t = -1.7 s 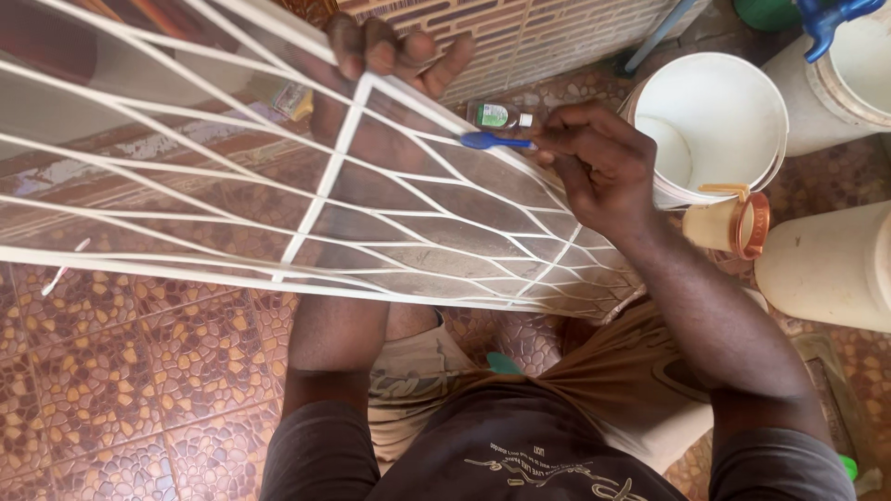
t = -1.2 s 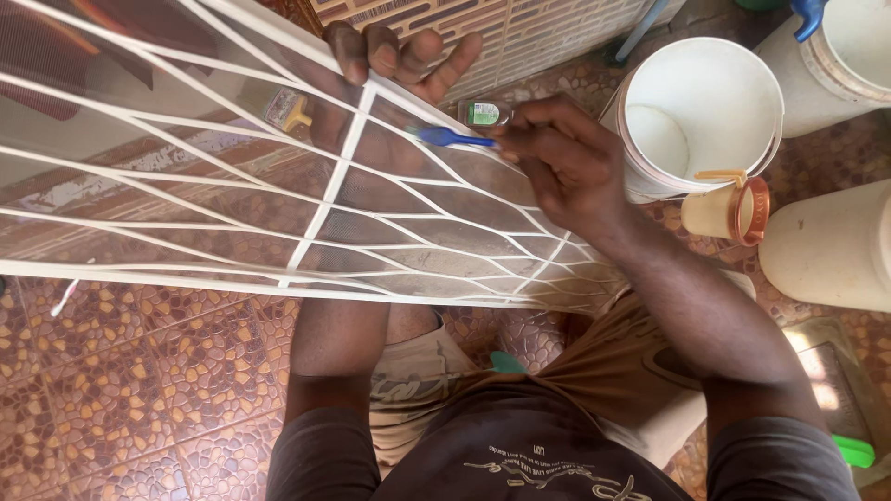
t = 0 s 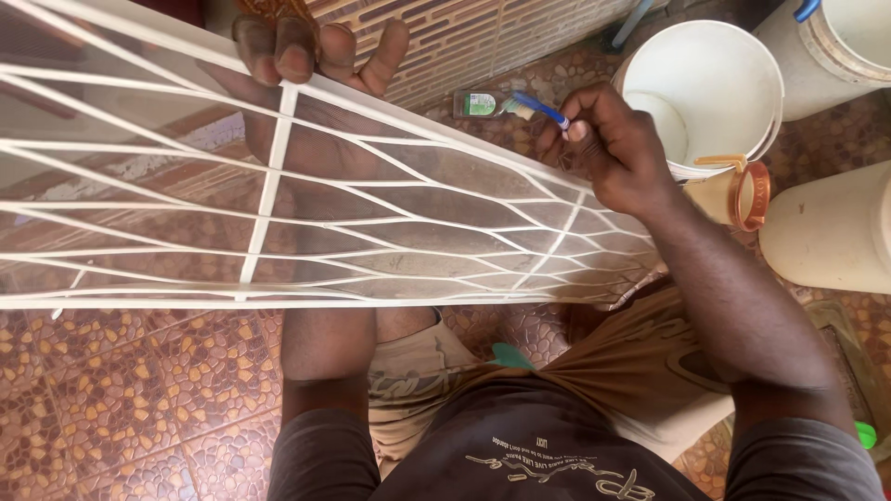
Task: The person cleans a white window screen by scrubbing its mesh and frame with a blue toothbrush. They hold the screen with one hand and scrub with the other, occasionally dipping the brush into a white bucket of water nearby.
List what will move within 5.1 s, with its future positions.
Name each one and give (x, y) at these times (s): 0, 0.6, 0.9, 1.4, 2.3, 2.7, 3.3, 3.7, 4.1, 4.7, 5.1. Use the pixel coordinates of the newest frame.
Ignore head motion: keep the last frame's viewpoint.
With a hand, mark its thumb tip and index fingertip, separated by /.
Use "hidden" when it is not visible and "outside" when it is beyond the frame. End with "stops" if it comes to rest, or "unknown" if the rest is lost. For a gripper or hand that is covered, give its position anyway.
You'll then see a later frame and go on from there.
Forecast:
white window screen: (411, 223) (409, 218) (401, 216) (403, 213) (374, 216) (387, 211) (389, 211) (398, 213) (388, 215) (396, 217) (416, 221)
blue toothbrush: (564, 122) (521, 101) (502, 139) (496, 158) (567, 153) (537, 146) (577, 144) (529, 156) (556, 153) (543, 163) (481, 162)
left hand: (234, 51)/(270, 86) (298, 90)/(341, 110) (302, 61)/(343, 86) (290, 69)/(328, 90) (201, 76)/(240, 97) (219, 79)/(265, 101) (212, 70)/(267, 97) (240, 68)/(303, 100) (226, 74)/(279, 103) (275, 78)/(305, 98) (336, 86)/(365, 102)
right hand: (565, 124)/(566, 119) (525, 100)/(527, 104) (512, 127)/(514, 124) (507, 148)/(500, 155) (583, 152)/(574, 147) (541, 139)/(536, 142) (592, 144)/(577, 134) (529, 157)/(524, 155) (556, 152)/(550, 150) (547, 164)/(546, 161) (478, 166)/(484, 158)

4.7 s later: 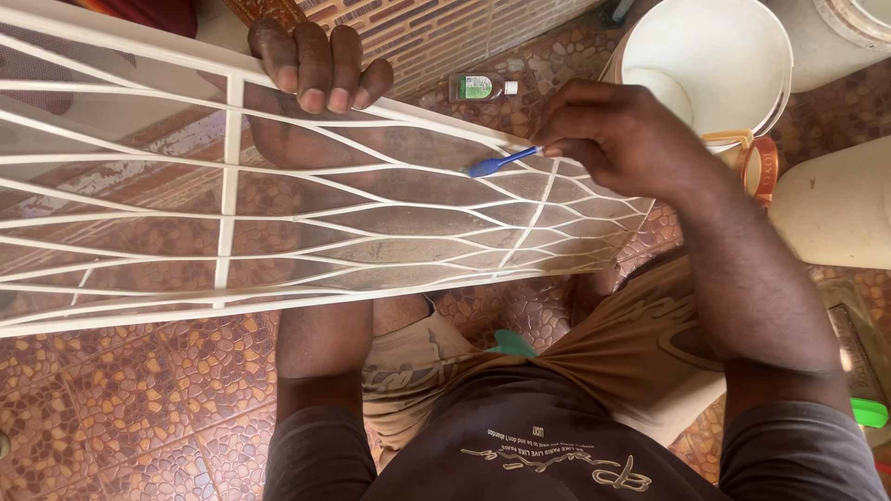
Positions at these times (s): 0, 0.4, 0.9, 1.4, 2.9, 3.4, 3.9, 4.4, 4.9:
white window screen: (387, 212) (407, 215) (390, 214) (398, 211) (373, 221) (404, 210) (409, 204) (417, 193) (402, 194)
blue toothbrush: (539, 149) (474, 151) (503, 172) (501, 176) (564, 128) (554, 108) (465, 155) (441, 132) (473, 148)
left hand: (253, 72)/(285, 92) (316, 77)/(348, 93) (256, 77)/(305, 99) (264, 75)/(309, 107) (184, 93)/(202, 99) (266, 98)/(349, 114) (291, 61)/(365, 94) (302, 38)/(366, 83) (283, 44)/(355, 65)
right hand: (543, 150)/(542, 147) (471, 156)/(476, 147) (506, 183)/(512, 176) (502, 184)/(501, 178) (560, 125)/(566, 137) (553, 115)/(556, 119) (496, 145)/(465, 140) (460, 130)/(442, 109) (484, 142)/(473, 141)

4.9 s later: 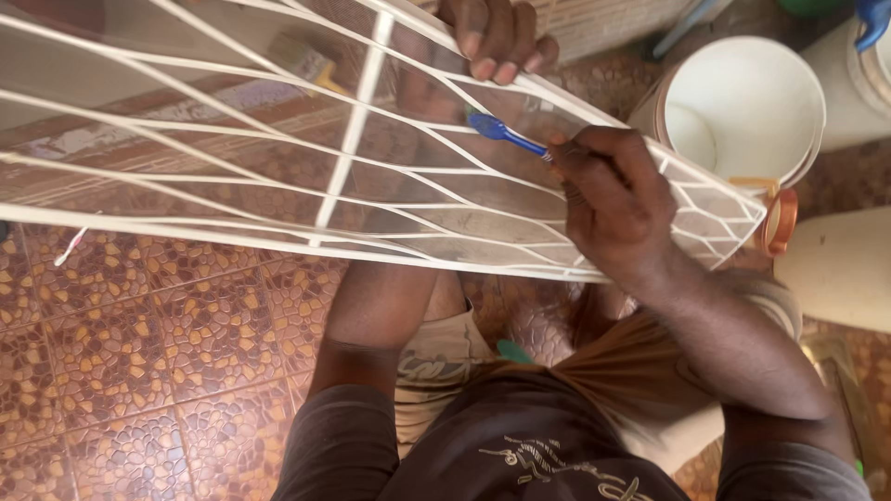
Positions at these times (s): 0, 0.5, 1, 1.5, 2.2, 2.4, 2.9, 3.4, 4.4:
white window screen: (480, 184) (484, 185) (483, 184) (462, 175) (454, 161) stops
blue toothbrush: (547, 154) (523, 134) (481, 116) (523, 158) (602, 178) (572, 176) (555, 159) (605, 177) (656, 183)
left hand: (408, 26)/(464, 58) (411, 19)/(459, 57) (410, 20)/(457, 59) (387, 26)/(431, 59) (326, 10)/(387, 39) (338, 16)/(394, 43) (336, 14)/(396, 41) (339, 14)/(401, 39) (323, 15)/(380, 41)
right hand: (557, 151)/(550, 148) (533, 149)/(529, 135) (503, 132)/(491, 112) (536, 162)/(530, 148) (605, 183)/(596, 181) (577, 182)/(572, 175) (570, 157)/(562, 162) (615, 186)/(606, 182) (676, 187)/(660, 182)

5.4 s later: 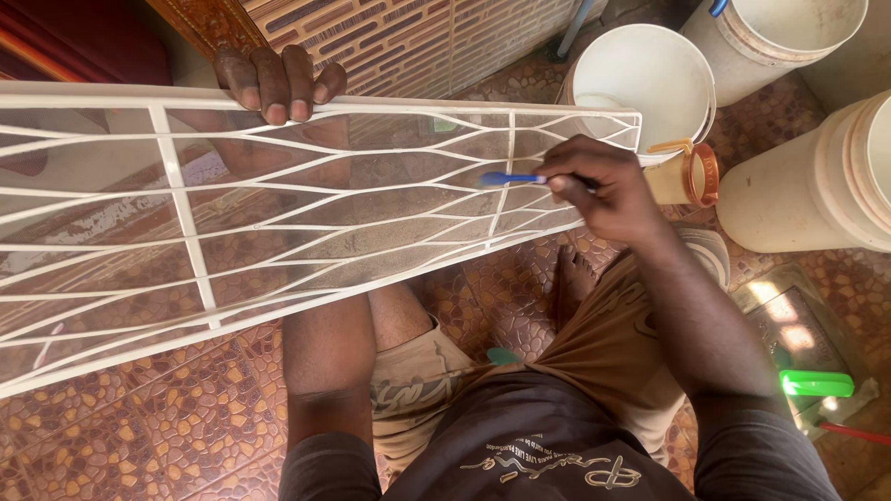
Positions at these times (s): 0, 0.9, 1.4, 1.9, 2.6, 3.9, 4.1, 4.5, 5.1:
white window screen: (362, 199) (365, 199) (370, 202) (363, 197) (353, 202) (316, 215) (318, 217) (303, 224) (311, 226)
blue toothbrush: (542, 178) (537, 188) (674, 151) (611, 184) (558, 174) (552, 121) (548, 121) (482, 141) (496, 135)
left hand: (176, 100)/(249, 109) (191, 93)/(258, 107) (215, 126)/(244, 110) (181, 122)/(230, 115) (202, 107)/(258, 111) (228, 123)/(295, 115) (238, 124)/(327, 128) (220, 138)/(322, 145) (233, 139)/(334, 144)
right hand: (547, 180)/(540, 172) (541, 189)/(529, 186) (703, 110)/(656, 138) (565, 206)/(588, 198) (542, 193)/(558, 182) (530, 134)/(539, 132) (524, 131)/(531, 126) (492, 148)/(482, 130) (504, 140)/(498, 133)

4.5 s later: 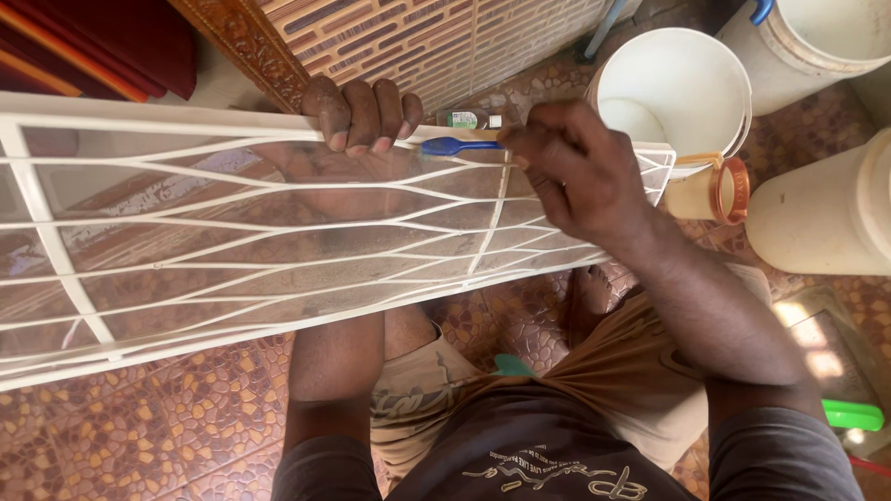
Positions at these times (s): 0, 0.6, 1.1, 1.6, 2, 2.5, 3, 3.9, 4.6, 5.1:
white window screen: (313, 227) (321, 229) (335, 237) (341, 238) (340, 234) (328, 219) (315, 232) (300, 231) (282, 235) (290, 234)
blue toothbrush: (501, 145) (516, 140) (541, 115) (552, 111) (604, 97) (543, 130) (498, 176) (498, 196) (552, 158) (571, 147)
left hand: (232, 137)/(334, 146) (244, 139)/(347, 146) (313, 134)/(441, 105) (335, 139)/(446, 58) (322, 130)/(425, 41) (288, 113)/(362, 132) (256, 125)/(328, 151) (244, 134)/(310, 152) (199, 139)/(271, 154) (208, 137)/(282, 154)
right hand: (511, 153)/(502, 133) (525, 145)/(519, 138) (544, 121)/(542, 103) (551, 114)/(555, 101) (567, 104)/(578, 94) (543, 133)/(530, 111) (504, 183)/(498, 169) (514, 191)/(500, 196) (562, 159)/(545, 154) (567, 151)/(558, 146)

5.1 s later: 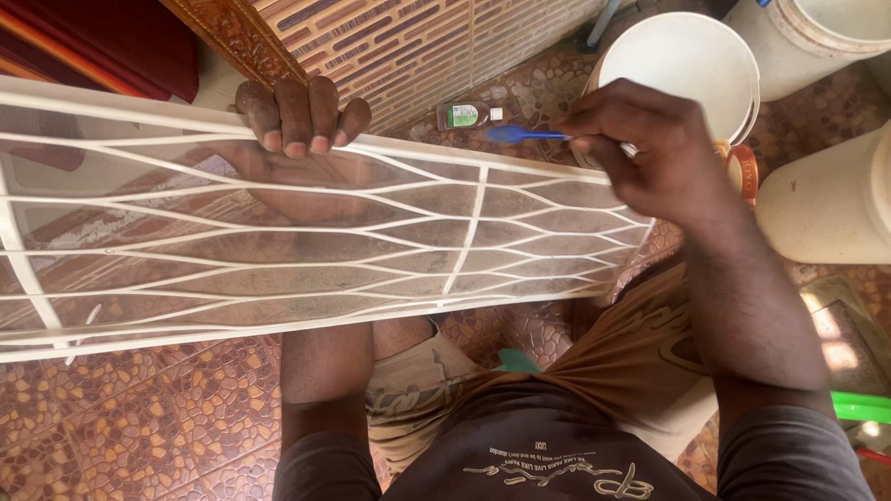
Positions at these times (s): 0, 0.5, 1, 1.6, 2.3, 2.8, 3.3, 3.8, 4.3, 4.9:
blue toothbrush: (571, 136) (547, 150) (524, 164) (491, 167) (467, 164) (565, 176) (585, 162) (587, 169) (590, 165) (558, 147)
left hand: (200, 135)/(274, 151) (223, 142)/(291, 155) (232, 130)/(301, 156) (230, 128)/(300, 149) (238, 123)/(318, 154) (205, 130)/(277, 150) (225, 143)/(292, 157) (234, 136)/(302, 156) (229, 135)/(302, 156) (233, 125)/(304, 150)
right hand: (566, 140)/(557, 136) (538, 146)/(525, 157) (535, 159)/(521, 163) (493, 168)/(489, 169) (473, 170)/(473, 163) (569, 173)/(554, 173) (581, 167)/(567, 164) (578, 183)/(562, 171) (575, 175)/(563, 168) (551, 149)/(545, 141)

